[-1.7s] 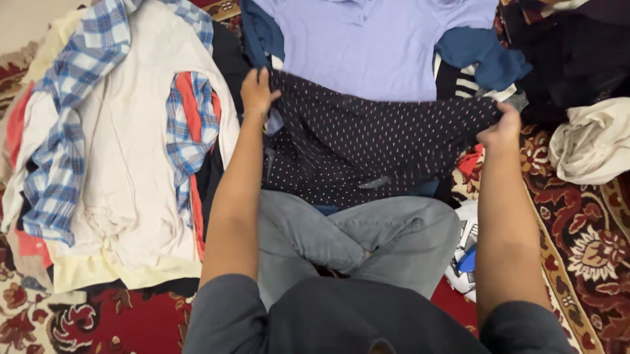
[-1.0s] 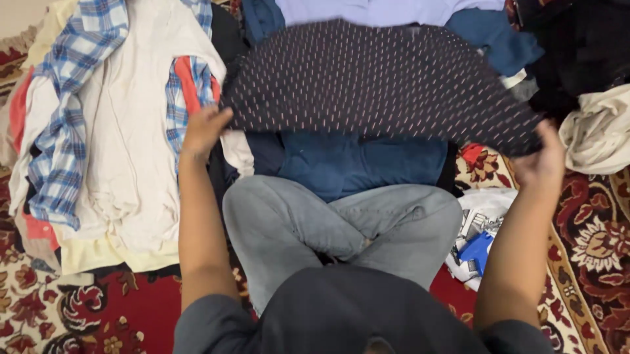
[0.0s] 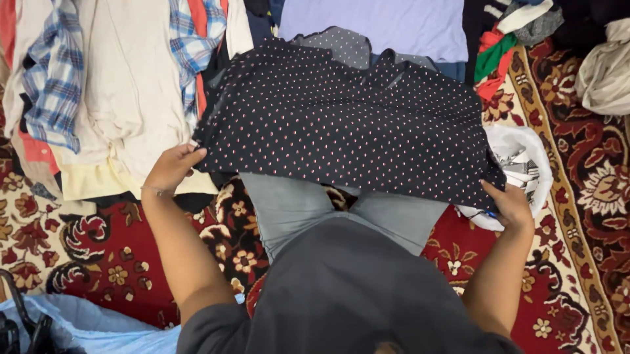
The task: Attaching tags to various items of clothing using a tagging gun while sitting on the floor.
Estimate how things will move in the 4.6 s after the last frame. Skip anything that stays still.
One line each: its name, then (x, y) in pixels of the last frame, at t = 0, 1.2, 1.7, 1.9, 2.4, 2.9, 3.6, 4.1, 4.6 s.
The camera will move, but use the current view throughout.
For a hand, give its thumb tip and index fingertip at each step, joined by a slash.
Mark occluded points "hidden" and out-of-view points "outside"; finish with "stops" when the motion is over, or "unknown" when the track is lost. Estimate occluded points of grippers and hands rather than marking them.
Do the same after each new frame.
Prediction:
black polka-dot top: (349, 123) (354, 169) (353, 159) (351, 161) (352, 149) (351, 150) (349, 157) stops
blue tagging gun: (489, 189) (489, 189) (489, 189) (489, 189) (489, 189) (489, 189) (494, 192) (498, 194) (507, 194)
left hand: (201, 153)/(200, 161) (315, 87)/(319, 85) (312, 96)/(309, 96) (314, 94)/(316, 85) (316, 72)/(321, 70) (398, 101)/(408, 95) (474, 181)/(473, 180) (458, 180)/(454, 177) (466, 189)/(457, 178)
right hand: (485, 184)/(485, 190) (425, 105)/(427, 102) (412, 106)/(407, 96) (411, 110)/(411, 89) (419, 96)/(416, 87) (462, 104)/(467, 93) (487, 205)/(503, 195) (487, 210)/(513, 195) (487, 204)/(522, 192)

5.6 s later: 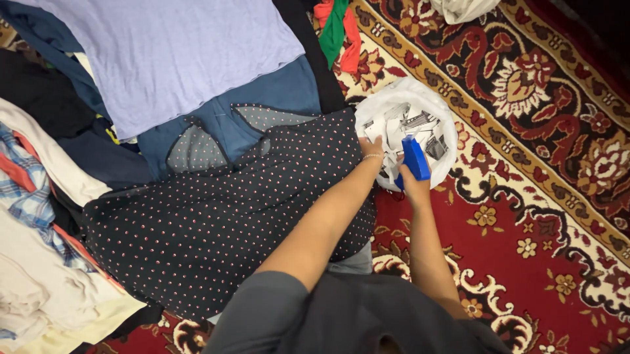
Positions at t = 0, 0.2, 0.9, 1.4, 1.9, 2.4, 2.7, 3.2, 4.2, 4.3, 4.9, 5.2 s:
black polka-dot top: (238, 208) (238, 208) (238, 208) (238, 208) (238, 208) (238, 208) (238, 208) (238, 208) (250, 219) (239, 226) (222, 240) (223, 242)
blue tagging gun: (413, 160) (412, 161) (407, 155) (299, 166) (260, 178) (258, 180) (266, 171) (258, 179) (255, 184) (254, 187) (236, 188) (235, 184)
black-and-white striped tag: hidden hidden (370, 145) (261, 143) (234, 153) (237, 170) (234, 176) (234, 190) (231, 195) (228, 200) (210, 211) (208, 203)
left hand: (380, 134)/(365, 137) (383, 136)/(369, 139) (371, 137)/(362, 144) (267, 152)/(251, 141) (242, 161)/(229, 149) (242, 171)/(232, 157) (232, 183)/(226, 167) (206, 172)/(212, 168) (176, 180)/(172, 174) (173, 180)/(171, 174) (163, 192)/(157, 171) (166, 192)/(161, 168)
right hand: (401, 166)/(407, 151) (398, 169)/(403, 154) (391, 156)/(396, 143) (278, 176)/(280, 163) (235, 197)/(240, 178) (234, 199)/(240, 178) (249, 193)/(255, 172) (244, 195)/(236, 181) (242, 199)/(233, 186) (242, 202)/(229, 189) (222, 216)/(211, 191) (218, 209)/(210, 184)

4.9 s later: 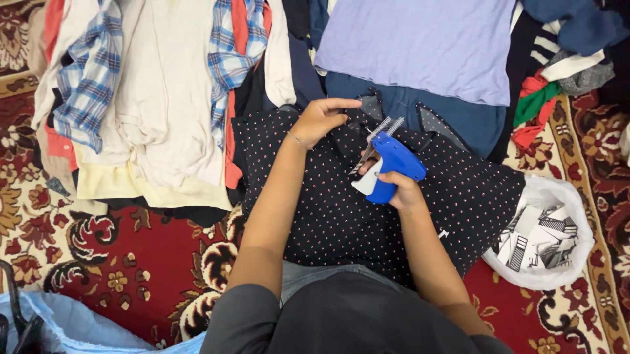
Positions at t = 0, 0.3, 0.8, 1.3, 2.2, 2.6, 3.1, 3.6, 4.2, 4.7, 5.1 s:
black polka-dot top: (359, 192) (357, 193) (354, 189) (355, 185) (365, 192) (371, 186) stops
blue tagging gun: (394, 162) (395, 158) (392, 159) (395, 159) (437, 151) (440, 150) (441, 151) (438, 148) (437, 148) (434, 154) (429, 152)
black-and-white striped tag: (362, 162) (365, 156) (363, 155) (366, 156) (412, 141) (415, 140) (416, 140) (413, 139) (413, 138) (409, 144) (403, 142)
left hand: (345, 121)/(358, 103) (345, 122)/(361, 103) (354, 123)/(361, 103) (343, 105)/(361, 98) (373, 137)/(371, 137) (394, 129)/(391, 126) (394, 115)/(399, 105) (391, 114)/(395, 106) (388, 101)/(386, 88) (393, 79)/(384, 75) (330, 64)/(314, 57)
right hand: (373, 174)/(373, 149) (374, 167)/(376, 143) (373, 166)/(373, 147) (375, 167)/(378, 148) (422, 151)/(423, 141) (425, 151)/(425, 141) (426, 150)/(429, 139) (423, 149)/(425, 139) (424, 150)/(424, 140) (418, 150)/(419, 143) (411, 151)/(414, 140)

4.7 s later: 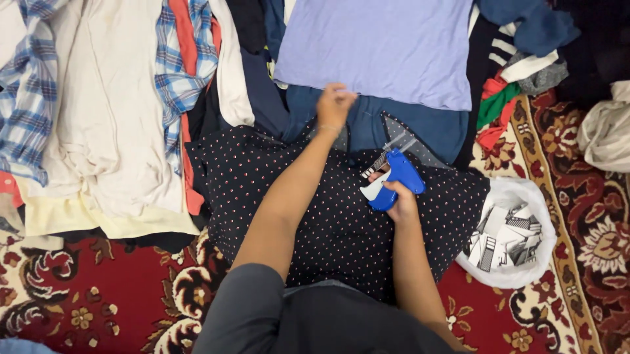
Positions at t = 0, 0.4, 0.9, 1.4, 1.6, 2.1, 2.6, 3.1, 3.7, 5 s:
black polka-dot top: (333, 216) (333, 216) (336, 218) (334, 223) (327, 224) (317, 221) (317, 220) (323, 218) stops
blue tagging gun: (399, 177) (394, 175) (396, 174) (401, 181) (383, 183) (375, 189) (363, 190) stops
black-and-white striped tag: (374, 167) (368, 166) (370, 165) (376, 168) (354, 176) stops
left hand: (357, 97)/(347, 93) (291, 84)/(274, 76) (355, 142)/(342, 143) (357, 146)/(357, 141) (352, 144)/(354, 137) (353, 148)/(357, 142) (354, 149)/(360, 143) (355, 151)/(360, 145) (355, 152)/(360, 145) (358, 157)/(361, 148)
right hand: (382, 175)/(384, 165) (375, 176)/(379, 162) (376, 177)/(384, 163) (384, 181)/(388, 167) (361, 189)/(369, 171) (360, 195)/(373, 162) (358, 192)/(367, 160) (360, 192)/(369, 161) stops

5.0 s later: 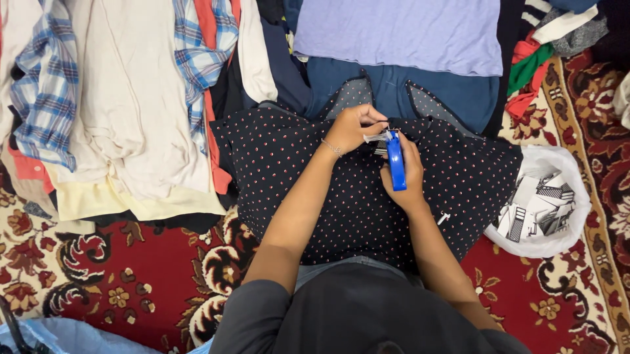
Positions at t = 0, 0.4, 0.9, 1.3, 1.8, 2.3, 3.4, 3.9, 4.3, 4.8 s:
blue tagging gun: (396, 161) (396, 160) (406, 157) (409, 152) (409, 151) (409, 151) (408, 151) (405, 150) stops
black-and-white striped tag: (382, 148) (384, 146) (380, 148) (379, 142) (383, 143) (384, 142) hidden (379, 146) (377, 144) (361, 117)
left hand: (384, 128)/(386, 119) (384, 129)/(387, 122) (381, 132)/(387, 127) (381, 128)/(389, 123) (387, 128)/(394, 124) (388, 128)/(394, 124) (394, 140)/(392, 122) (390, 133)/(392, 116) (386, 131)/(389, 119) (370, 115)/(374, 105)
right hand: (390, 167)/(398, 132) (392, 165)/(401, 131) (392, 163)/(399, 130) (391, 154)/(390, 149) (393, 152)/(384, 151) (391, 148)/(387, 152) (391, 147)/(388, 157) (385, 146)/(380, 149) stops

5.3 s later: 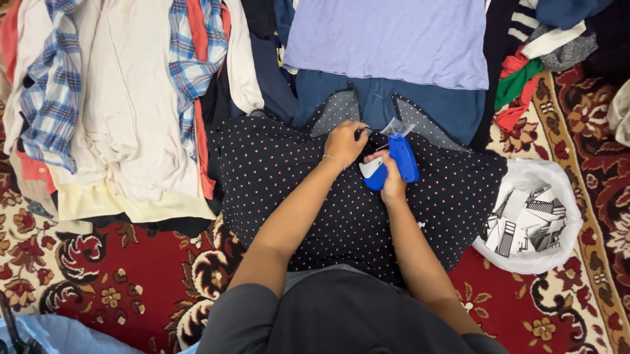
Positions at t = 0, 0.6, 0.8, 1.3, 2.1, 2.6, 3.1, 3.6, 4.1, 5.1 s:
black polka-dot top: (354, 201) (353, 199) (352, 199) (352, 196) (335, 190) (335, 190) (335, 190) (335, 190) (335, 190) (364, 201)
blue tagging gun: (399, 160) (392, 166) (391, 164) (390, 159) (504, 210) (571, 255) (513, 224) (507, 221) (512, 219) (519, 237)
left hand: (364, 134)/(366, 130) (356, 134)/(357, 131) (358, 134)/(359, 131) (358, 133)/(361, 124) (452, 202)/(451, 175) (517, 260)/(504, 241) (484, 265)/(473, 264) (498, 245)/(487, 232) (496, 241)/(497, 223) (320, 136)/(332, 126)
right hand: (385, 154)/(375, 155) (376, 160)/(367, 162) (376, 158)/(366, 161) (374, 155)/(365, 157) (499, 199)/(488, 188) (543, 234)/(561, 235) (498, 238)/(526, 230) (494, 237)/(521, 225) (502, 238)/(531, 229) (440, 139)/(439, 129)

